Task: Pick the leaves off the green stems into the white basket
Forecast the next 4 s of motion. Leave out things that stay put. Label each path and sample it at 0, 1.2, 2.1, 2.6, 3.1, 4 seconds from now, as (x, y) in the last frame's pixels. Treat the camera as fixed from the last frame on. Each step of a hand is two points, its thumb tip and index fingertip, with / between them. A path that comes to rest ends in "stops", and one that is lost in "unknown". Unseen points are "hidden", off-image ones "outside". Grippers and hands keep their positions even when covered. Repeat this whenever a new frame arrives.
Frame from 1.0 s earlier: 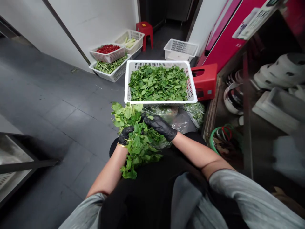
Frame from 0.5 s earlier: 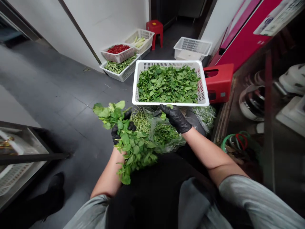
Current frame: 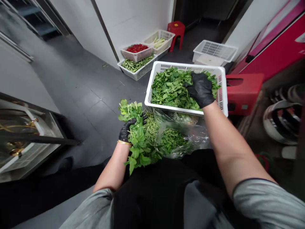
bunch of leafy green stems: (137, 135) (147, 142) (148, 141) (149, 140) (143, 145) (150, 130)
left hand: (137, 119)/(140, 113) (146, 126)/(145, 123) unknown
right hand: (178, 83)/(183, 80) (146, 146)/(146, 135) (195, 86)/(197, 86) (156, 132)/(164, 133) (158, 123)/(158, 121) (191, 90)/(194, 93)

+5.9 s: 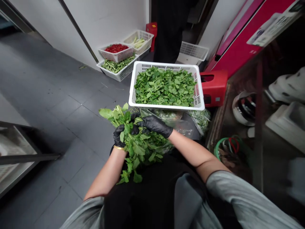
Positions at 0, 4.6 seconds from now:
right hand: (135, 124)/(141, 129) (133, 114)/(139, 119)

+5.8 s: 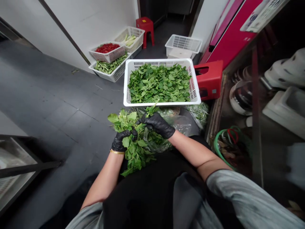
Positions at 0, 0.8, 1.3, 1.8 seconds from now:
bunch of leafy green stems: (133, 136) (134, 133) (121, 139) (127, 135)
left hand: (130, 132)/(131, 131) (128, 129)/(128, 126) (114, 126)/(117, 122) (125, 125)/(127, 121)
right hand: (139, 118)/(142, 122) (134, 119)/(138, 123) (146, 102)/(145, 107) (126, 123)/(130, 124)

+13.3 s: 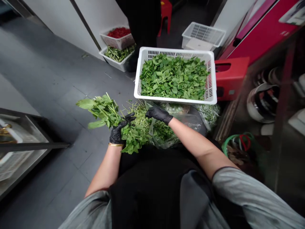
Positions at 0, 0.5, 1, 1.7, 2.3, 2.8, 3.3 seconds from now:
bunch of leafy green stems: (117, 121) (120, 128) (120, 128) (117, 123) (118, 122) (120, 114) (116, 118)
left hand: (128, 123)/(133, 116) (137, 132)/(138, 117) (130, 133)/(131, 128) (125, 124)/(125, 128) (131, 123)/(132, 128) (127, 112)/(129, 109) (124, 118)/(125, 114)
right hand: (146, 116)/(146, 118) (131, 136)/(138, 136) (144, 138)/(147, 139) (161, 139)/(161, 146) (139, 129)/(142, 129) (191, 58)/(200, 54) (136, 119)/(134, 114)

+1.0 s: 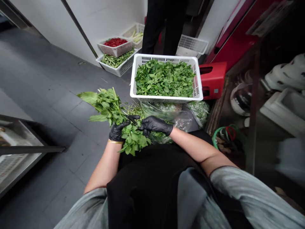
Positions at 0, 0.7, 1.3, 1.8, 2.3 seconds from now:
bunch of leafy green stems: (119, 119) (116, 115) (117, 113) (118, 110) (114, 113)
left hand: (128, 122)/(128, 119) (123, 116)/(123, 120) (128, 114)/(129, 119) (125, 108)/(126, 107) (122, 112)/(122, 110)
right hand: (140, 127)/(143, 130) (154, 125)/(155, 133) (136, 118)/(138, 120) (177, 62)/(184, 58) (133, 115)/(131, 111)

